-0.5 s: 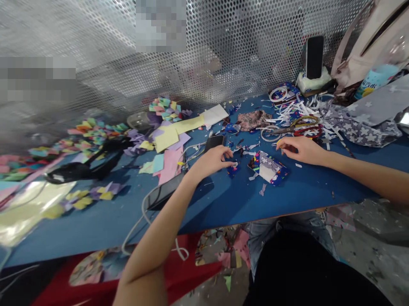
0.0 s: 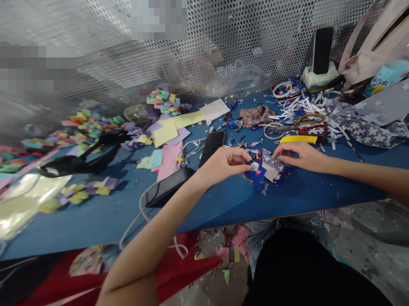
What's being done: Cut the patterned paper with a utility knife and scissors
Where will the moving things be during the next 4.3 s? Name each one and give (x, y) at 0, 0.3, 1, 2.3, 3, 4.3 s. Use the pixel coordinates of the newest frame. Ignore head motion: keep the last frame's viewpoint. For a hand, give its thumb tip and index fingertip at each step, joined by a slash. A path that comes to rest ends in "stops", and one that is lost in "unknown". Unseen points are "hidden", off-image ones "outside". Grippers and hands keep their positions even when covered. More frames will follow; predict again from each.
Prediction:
small blue cartoon-print piece: (256, 174) (271, 174) (270, 172) stops
left hand: (253, 168)/(250, 166) (269, 167)/(266, 165) (260, 161)/(261, 161) (261, 186)/(264, 183) (265, 191)/(270, 180) (266, 203)/(270, 184)
right hand: (277, 159)/(274, 160) (272, 168)/(274, 168) (273, 169)/(277, 169) (270, 166)/(274, 167) (270, 168)/(276, 168) (261, 160)/(265, 165)

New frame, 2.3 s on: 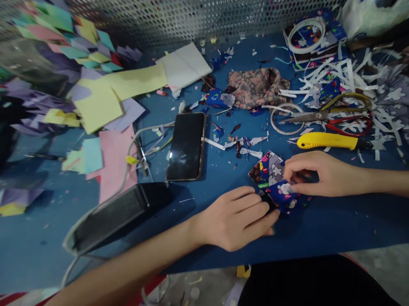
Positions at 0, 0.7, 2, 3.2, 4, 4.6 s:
small blue cartoon-print piece: (284, 196) (285, 197) (280, 192) (281, 198) (284, 193) (302, 196)
left hand: (276, 228)/(277, 215) (278, 227)/(284, 206) (276, 237)/(283, 210) (278, 225)/(283, 212) (276, 228)/(283, 214) (265, 198)/(272, 197)
right hand: (287, 188)/(292, 188) (286, 189)/(294, 189) (272, 174)/(276, 179) (282, 200)/(275, 185) (289, 198)/(277, 189) (307, 202)/(292, 188)

